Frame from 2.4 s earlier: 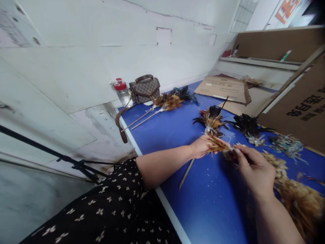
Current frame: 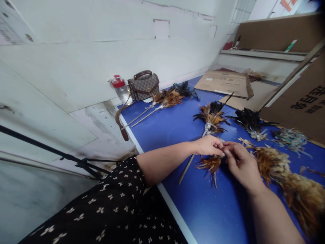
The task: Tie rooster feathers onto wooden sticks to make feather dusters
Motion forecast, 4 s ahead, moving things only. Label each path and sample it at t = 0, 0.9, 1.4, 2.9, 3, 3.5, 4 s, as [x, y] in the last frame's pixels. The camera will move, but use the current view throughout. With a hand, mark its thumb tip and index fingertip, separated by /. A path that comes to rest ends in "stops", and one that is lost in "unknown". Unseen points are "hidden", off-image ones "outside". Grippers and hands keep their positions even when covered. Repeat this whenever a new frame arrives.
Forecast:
bundle of reddish-brown feathers: [212, 163] [212, 162] [213, 158] [222, 149] [222, 149] [225, 148] [221, 143]
left hand: [228, 159]/[223, 155] [230, 159]/[224, 153] [230, 154]/[221, 148] [227, 147]/[224, 149] [225, 147]/[224, 149] [224, 149]/[222, 152] [219, 133]/[218, 135]
right hand: [226, 151]/[224, 150] [226, 154]/[221, 150] [226, 155]/[224, 158] [228, 149]/[228, 149] [229, 149]/[229, 150] [235, 150]/[234, 151] [228, 150]/[226, 148]

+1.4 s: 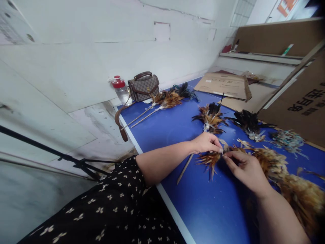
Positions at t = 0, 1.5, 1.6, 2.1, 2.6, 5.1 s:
feather duster with brown and black feathers on a wooden stick: [209, 123] [209, 123] [209, 123] [209, 123] [209, 123] [202, 155]
bundle of reddish-brown feathers: [212, 159] [221, 149] [221, 150] [223, 149] [220, 144] [245, 160]
left hand: [228, 155]/[220, 149] [225, 148]/[223, 150] [224, 148]/[222, 150] [223, 150]/[221, 153] [218, 134]/[217, 136] [193, 171]/[198, 158]
right hand: [225, 156]/[223, 159] [227, 150]/[227, 150] [228, 150]/[228, 151] [233, 151]/[233, 152] [226, 151]/[225, 148] [235, 163]/[237, 156]

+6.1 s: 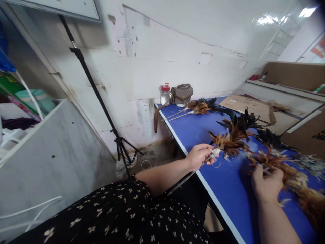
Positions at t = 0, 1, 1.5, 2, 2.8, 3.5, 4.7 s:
feather duster with brown and black feathers on a wooden stick: [228, 142] [224, 140] [218, 135] [217, 136] [218, 137] [225, 146] [212, 132]
bundle of reddish-brown feathers: [256, 161] [241, 161] [241, 161] [241, 161] [242, 161] [226, 153] hidden
left hand: [216, 150]/[214, 150] [215, 147]/[213, 148] [210, 143]/[208, 145] [211, 144]/[207, 145] [211, 146]/[206, 146] [217, 153]/[215, 155] [206, 143]/[205, 146]

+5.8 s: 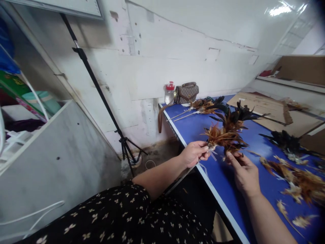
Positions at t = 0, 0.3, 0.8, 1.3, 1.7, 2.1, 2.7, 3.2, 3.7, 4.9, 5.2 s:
feather duster with brown and black feathers on a wooden stick: [222, 136] [225, 140] [228, 144] [232, 146] [227, 141] [227, 141] [220, 136] [221, 138] [221, 137] outside outside
golden-brown feather tuft: [278, 168] [278, 168] [278, 168] [278, 168] [278, 168] [278, 168] [278, 168] [289, 170] [286, 168] outside outside
left hand: [212, 149]/[212, 149] [213, 151]/[212, 152] [216, 156]/[215, 154] [219, 157]/[217, 160] [217, 154]/[214, 157] [214, 155]/[213, 156] [209, 151]/[206, 151] [210, 153]/[208, 151] [210, 152]/[209, 152] outside/[324, 147] outside
right hand: [227, 153]/[229, 156] [222, 152]/[222, 158] [222, 155]/[221, 156] [222, 154]/[221, 157] [232, 154]/[231, 157] [245, 160]/[243, 160] [236, 160]/[234, 160] [262, 166]/[267, 164] [282, 170]/[287, 168] outside outside

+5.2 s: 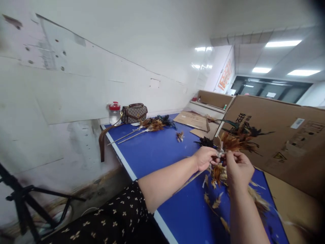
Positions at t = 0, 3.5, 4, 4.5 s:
feather duster with brown and black feathers on a wooden stick: [232, 144] [219, 153] [224, 153] [212, 155]
golden-brown feather tuft: [231, 146] [222, 159] [228, 163] [214, 164]
left hand: [221, 157]/[221, 157] [218, 160]/[215, 165] [217, 160]/[212, 171] [202, 164]/[206, 171]
right hand: [226, 150]/[228, 154] [218, 153]/[220, 162] [216, 152]/[216, 155] [211, 158]/[213, 168]

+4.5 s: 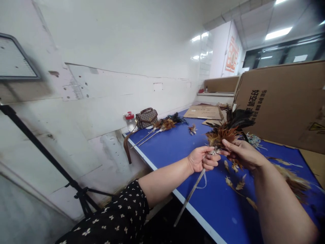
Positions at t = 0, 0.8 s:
feather duster with brown and black feathers on a wooden stick: [223, 138] [213, 141]
golden-brown feather tuft: [224, 144] [217, 145]
left hand: [215, 149]/[220, 154] [212, 150]/[212, 157]
right hand: [222, 140]/[228, 151] [210, 151]/[215, 155]

